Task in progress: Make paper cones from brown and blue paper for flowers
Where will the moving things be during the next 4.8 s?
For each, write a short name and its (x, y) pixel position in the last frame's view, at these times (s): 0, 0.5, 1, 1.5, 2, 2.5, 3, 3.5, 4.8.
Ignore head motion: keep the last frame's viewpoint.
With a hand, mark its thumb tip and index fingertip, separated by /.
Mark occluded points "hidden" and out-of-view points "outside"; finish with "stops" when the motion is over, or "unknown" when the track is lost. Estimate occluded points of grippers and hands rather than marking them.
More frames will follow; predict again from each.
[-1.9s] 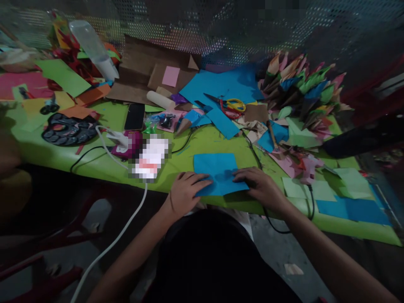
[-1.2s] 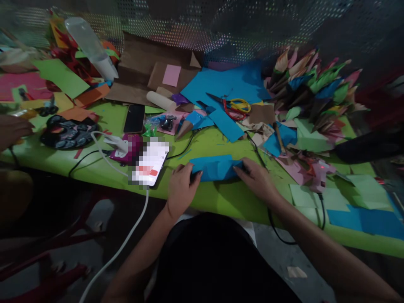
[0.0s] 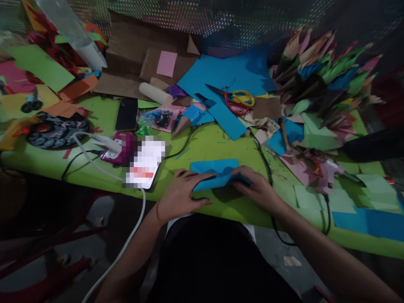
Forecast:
left hand: (212, 198)/(215, 176) (201, 179)/(196, 169) (200, 188)/(198, 170) (196, 192)/(191, 168) (195, 189)/(205, 183) (197, 173)/(193, 181) (197, 170)/(195, 171) (195, 167)/(194, 170) (194, 168)/(193, 165)
right hand: (231, 180)/(227, 181) (234, 173)/(234, 166) (232, 175)/(226, 174) (237, 178)/(233, 161) (244, 188)/(229, 182) (235, 173)/(234, 171) (238, 170)/(231, 162) (237, 169)/(229, 167) (235, 168)/(228, 166)

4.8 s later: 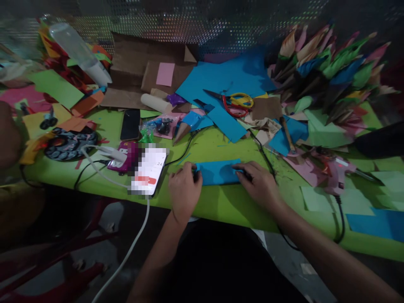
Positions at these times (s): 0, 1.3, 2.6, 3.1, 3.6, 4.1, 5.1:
blue square paper sheet: (218, 173) (219, 174) (217, 177) (217, 177) (217, 176) (218, 175) (218, 152)
left hand: (196, 173)/(195, 170) (219, 201)/(221, 180) (202, 210)/(205, 188) (199, 206)/(206, 187) (200, 205)/(204, 184) (202, 198)/(199, 172) (205, 162)/(207, 157)
right hand: (237, 172)/(230, 169) (234, 183)/(227, 172) (249, 209)/(243, 187) (245, 204)/(235, 187) (228, 180)/(221, 158) (232, 174)/(224, 161) (235, 156)/(239, 137)

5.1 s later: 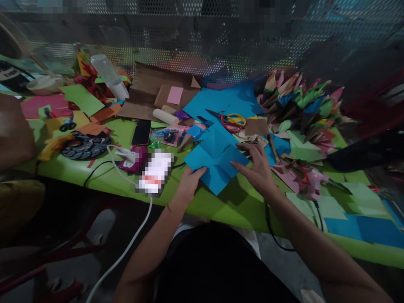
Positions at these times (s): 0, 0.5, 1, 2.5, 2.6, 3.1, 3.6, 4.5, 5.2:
blue square paper sheet: (217, 158) (226, 175) (226, 169) (231, 172) (232, 171) (235, 178) (234, 176) (247, 161) (247, 161)
left hand: (205, 167)/(207, 163) (217, 176)/(217, 172) (209, 170)/(208, 164) (227, 164)/(223, 170) (227, 165)/(223, 171) (230, 171)/(221, 179) (227, 170)/(224, 176) (216, 161)/(214, 169) (212, 156)/(212, 164)
right hand: (231, 161)/(234, 147) (235, 163)/(236, 159) (242, 160)/(244, 156) (232, 163)/(230, 161) (231, 163)/(230, 160) (238, 156)/(242, 161) (243, 153)/(241, 158) (256, 147)/(257, 147) (259, 146)/(263, 148)

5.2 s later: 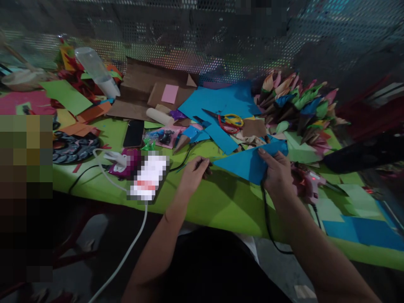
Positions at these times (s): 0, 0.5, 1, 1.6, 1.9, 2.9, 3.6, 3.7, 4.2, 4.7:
blue square paper sheet: (246, 164) (243, 166) (232, 159) (239, 162) (239, 165) (240, 164) (239, 168) (238, 169) (239, 168) (240, 166)
left hand: (209, 160)/(209, 167) (211, 160)/(212, 165) (214, 163)/(213, 167) (217, 165)/(219, 164) (216, 165)/(219, 163) (219, 165)/(223, 161) (218, 165)/(220, 166) (218, 164)/(220, 165) (217, 166)/(222, 162) (217, 169)/(223, 158)
right hand: (259, 149)/(262, 150) (253, 152)/(256, 153) (249, 153)/(251, 150) (233, 166)/(232, 163) (232, 167)/(231, 162) (230, 167)/(230, 165) (227, 171)/(227, 167) (225, 172)/(225, 169) (224, 170)/(225, 169) (225, 168)/(227, 167)

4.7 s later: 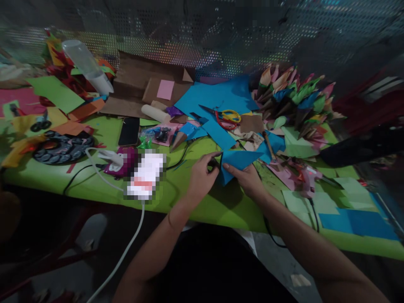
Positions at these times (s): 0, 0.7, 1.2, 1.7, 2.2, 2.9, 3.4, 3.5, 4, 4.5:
blue square paper sheet: (237, 162) (236, 162) (236, 156) (236, 155) (234, 155) (236, 157) (239, 154) (239, 154) (242, 154) (243, 153)
left hand: (214, 166)/(221, 154) (213, 165)/(219, 156) (214, 165)/(220, 162) (216, 165)/(220, 157) (212, 169)/(218, 159) (215, 166)/(221, 157) (215, 166)/(217, 150) (216, 167)/(219, 151) (219, 170)/(225, 161) (219, 175)/(227, 161)
right hand: (222, 164)/(225, 164) (224, 165)/(226, 163) (220, 168)/(226, 171) (223, 165)/(231, 170) (226, 164)/(232, 172) (223, 166)/(224, 163) (224, 164)/(226, 164) stops

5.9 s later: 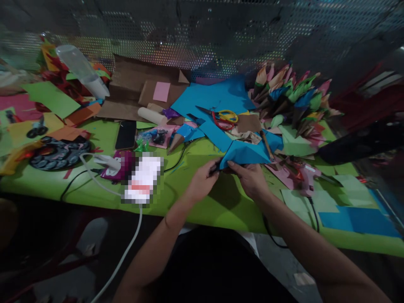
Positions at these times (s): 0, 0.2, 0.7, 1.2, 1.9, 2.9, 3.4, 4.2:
blue square paper sheet: (244, 154) (244, 154) (235, 156) (230, 155) (231, 159) (226, 164) (226, 171) (223, 174)
left hand: (219, 173)/(226, 160) (218, 172)/(226, 160) (209, 164)/(217, 156) (208, 162)/(210, 158) (203, 162)/(207, 155) (203, 163)/(210, 159) (208, 165)/(210, 160) (207, 162)/(208, 159)
right hand: (227, 161)/(227, 162) (227, 161)/(228, 162) (226, 163)/(228, 166) (239, 157)/(248, 140) (237, 159)/(236, 154) (231, 160)/(231, 163) (228, 165)/(228, 152) (226, 168)/(225, 162)

